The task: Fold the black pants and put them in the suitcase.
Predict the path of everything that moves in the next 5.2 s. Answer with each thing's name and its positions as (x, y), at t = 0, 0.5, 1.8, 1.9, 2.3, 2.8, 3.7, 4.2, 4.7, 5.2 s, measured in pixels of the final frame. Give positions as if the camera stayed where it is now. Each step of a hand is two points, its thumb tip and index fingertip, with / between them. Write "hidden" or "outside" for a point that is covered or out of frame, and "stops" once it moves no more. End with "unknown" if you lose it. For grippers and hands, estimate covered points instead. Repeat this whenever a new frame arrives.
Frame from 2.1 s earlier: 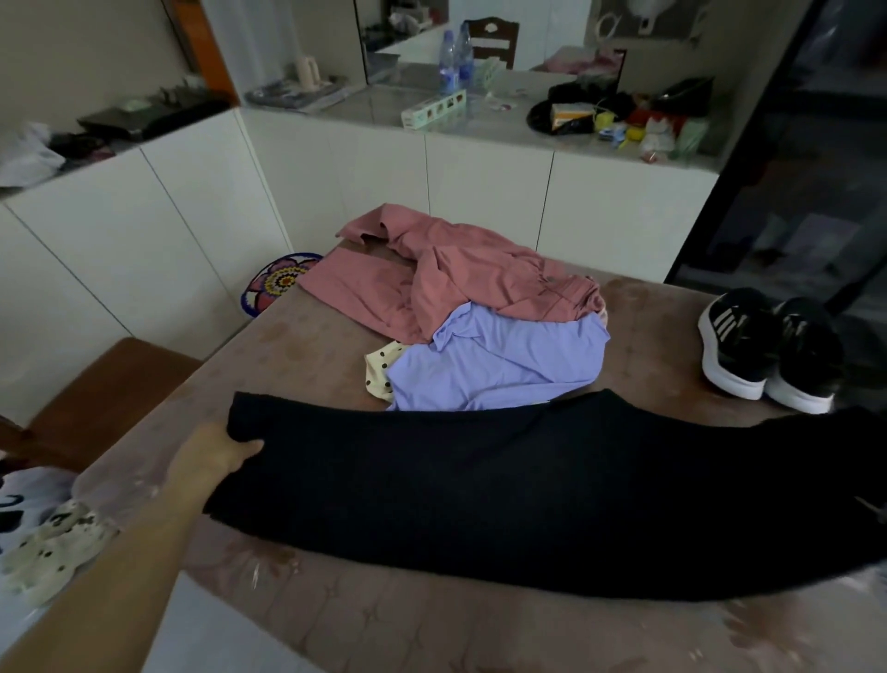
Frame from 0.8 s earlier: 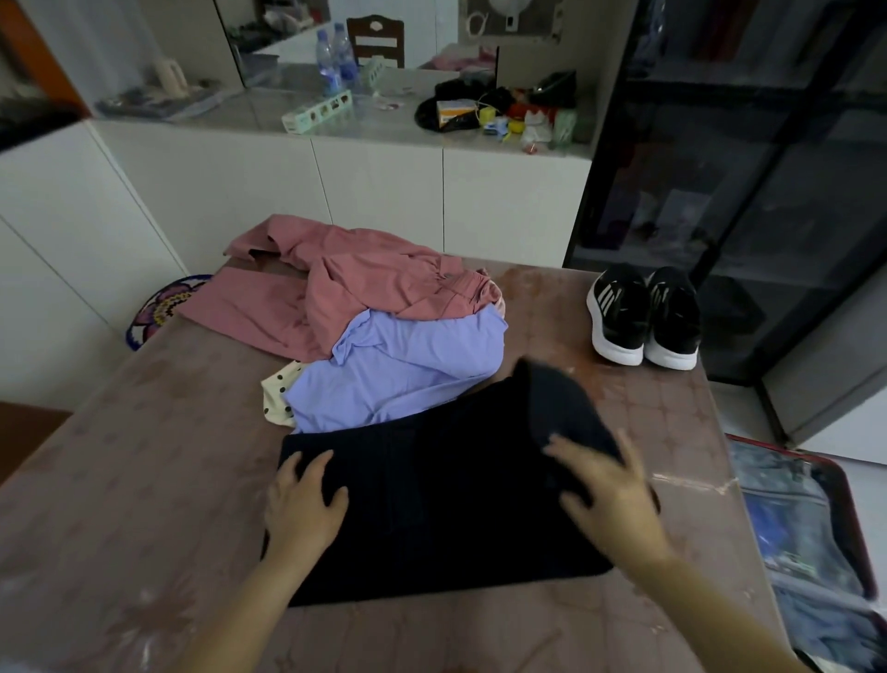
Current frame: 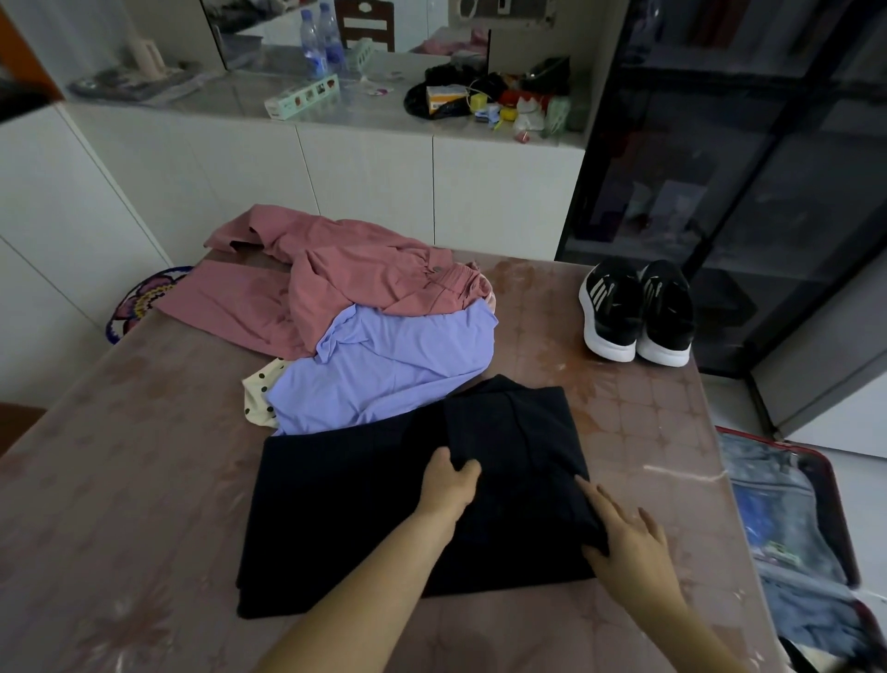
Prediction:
black pants: (423, 500) (419, 500) (330, 496) (330, 493) (336, 492) (438, 508) (458, 566) (499, 582) outside outside
left hand: (475, 458)/(456, 449) (482, 524)/(467, 479) (283, 489)/(257, 447) (298, 492)/(262, 455) (296, 491)/(272, 479) (460, 590)/(492, 556) (406, 556)/(349, 505) (452, 541)/(434, 463) outside outside
right hand: (576, 545)/(578, 466) (563, 503)/(591, 473) (341, 651)/(350, 545) (328, 635)/(350, 548) (336, 660)/(356, 559) (506, 577)/(499, 513) (505, 526)/(557, 474) (560, 591)/(572, 528) outside outside

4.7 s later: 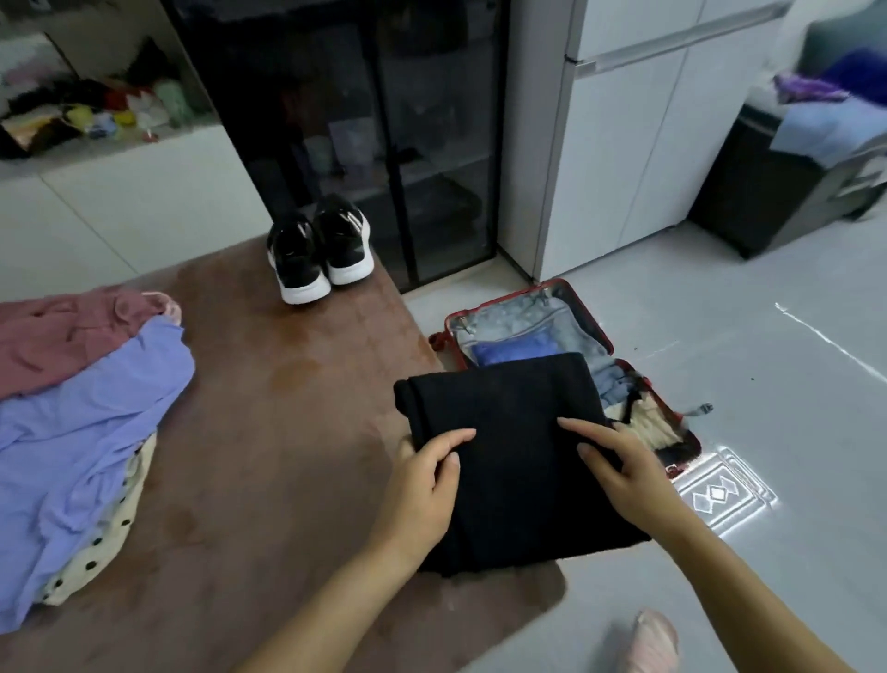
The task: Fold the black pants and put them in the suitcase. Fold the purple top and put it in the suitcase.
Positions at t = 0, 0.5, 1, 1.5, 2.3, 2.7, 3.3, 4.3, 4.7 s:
black pants: (513, 461) (706, 440) (591, 431) (545, 432) (553, 409) (553, 409) hidden hidden hidden
purple polo top: (76, 444) (76, 444) (76, 444) (76, 444) (76, 444) (76, 444) (76, 444) (73, 429) (93, 399)
left hand: (456, 450)/(477, 427) (659, 447)/(677, 422) (562, 437)/(571, 421) (522, 436)/(518, 417) (563, 406)/(529, 392) (524, 316)/(471, 310) (75, 500)/(35, 511) outside outside
right hand: (580, 444)/(558, 420) (731, 437)/(720, 410) (613, 425)/(602, 406) (561, 429)/(554, 415) (577, 420)/(572, 386) (562, 335)/(550, 274) (257, 455)/(203, 390) (87, 431)/(91, 418) (114, 366)/(95, 377)

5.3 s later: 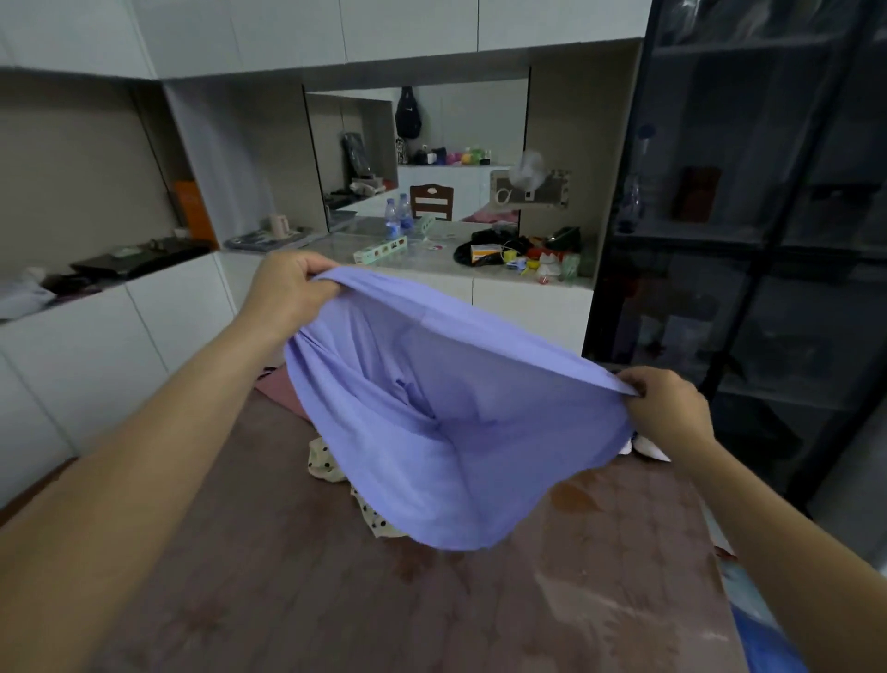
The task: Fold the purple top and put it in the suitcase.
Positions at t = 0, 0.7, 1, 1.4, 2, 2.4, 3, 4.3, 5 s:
purple polo top: (450, 409) (482, 555) (482, 555) (489, 548) (446, 505) (490, 536) (557, 478) (514, 372) (523, 414)
left hand: (342, 280)/(351, 267) (362, 500)/(357, 498) (362, 439)/(353, 450) (398, 431)/(388, 436) (364, 334)/(368, 335) (423, 379)/(424, 377) (500, 306)/(500, 310) (359, 178)/(373, 170) (371, 209)/(355, 220)
right hand: (635, 396)/(611, 382) (515, 518)/(532, 505) (437, 473)/(447, 459) (437, 460)/(445, 453) (430, 401)/(431, 411) (481, 394)/(472, 393) (652, 327)/(643, 319) (744, 212)/(714, 210) (715, 218)/(750, 219)

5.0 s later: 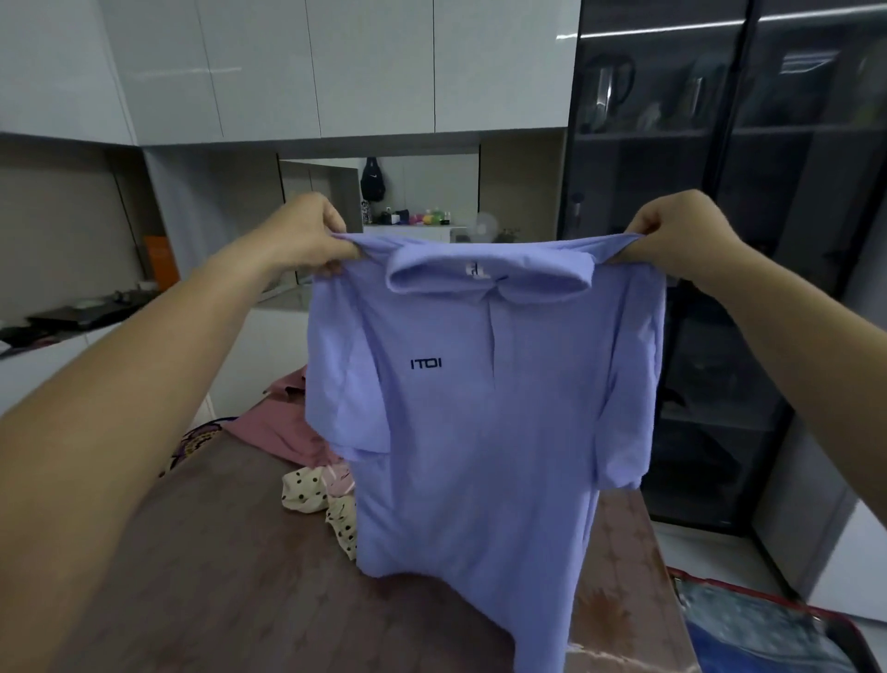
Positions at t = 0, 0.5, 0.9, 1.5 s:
purple polo top: (482, 416) (465, 440) (458, 377) (453, 395)
left hand: (356, 249)/(344, 257) (348, 263)/(340, 287) (353, 208)/(347, 230) (350, 361)/(346, 374)
right hand: (605, 253)/(627, 253) (604, 301)/(604, 306) (573, 239)/(572, 245) (574, 379)/(573, 380)

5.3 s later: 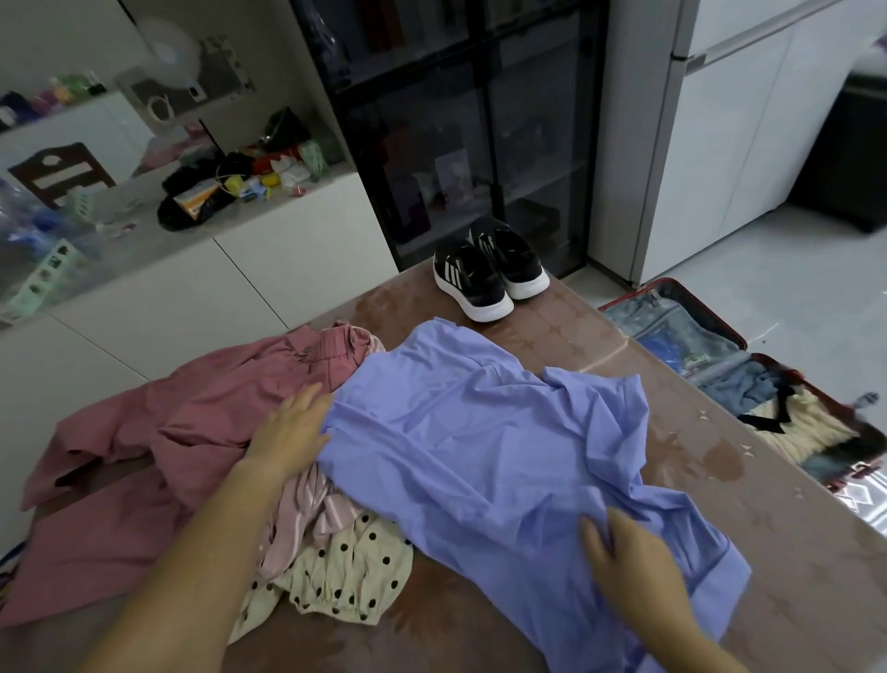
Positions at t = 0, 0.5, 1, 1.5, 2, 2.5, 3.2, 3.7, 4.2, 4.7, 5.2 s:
purple polo top: (520, 472) (516, 482) (533, 534) (523, 500) (552, 487) (534, 525) (538, 528) (502, 496) (502, 498) (596, 530) (598, 535)
left hand: (325, 434)/(327, 393) (300, 490)/(325, 456) (359, 546)/(361, 527) (430, 369)/(447, 354) (406, 343)/(413, 344) (389, 394)/(392, 383) (387, 390)/(382, 373) (329, 524)/(307, 549) (335, 508)/(319, 523) (606, 645)/(556, 612) (445, 572)/(434, 568)

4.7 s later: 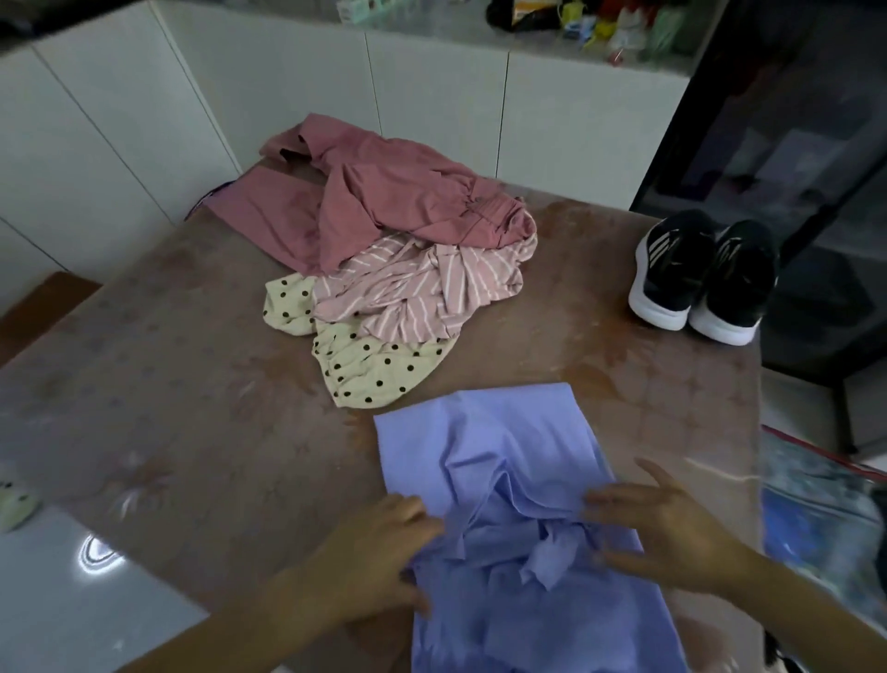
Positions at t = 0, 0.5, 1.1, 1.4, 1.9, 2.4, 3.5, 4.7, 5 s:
purple polo top: (520, 534) (523, 543) (530, 534) (532, 553) (530, 559) (532, 561) (536, 603) (567, 655) outside
left hand: (434, 589)/(433, 535) (403, 432)/(400, 422) (425, 456)/(432, 451) (415, 598)/(419, 594) outside/(483, 598) (457, 480)/(463, 421) (478, 667)/(503, 597) (486, 576)/(472, 531) (634, 659)/(625, 615)
right hand: (596, 539)/(584, 516) (536, 402)/(535, 378) (639, 439)/(622, 418) (661, 566)/(640, 550) outside/(585, 590) (582, 486)/(574, 417) outside/(575, 595) (691, 665)/outside outside

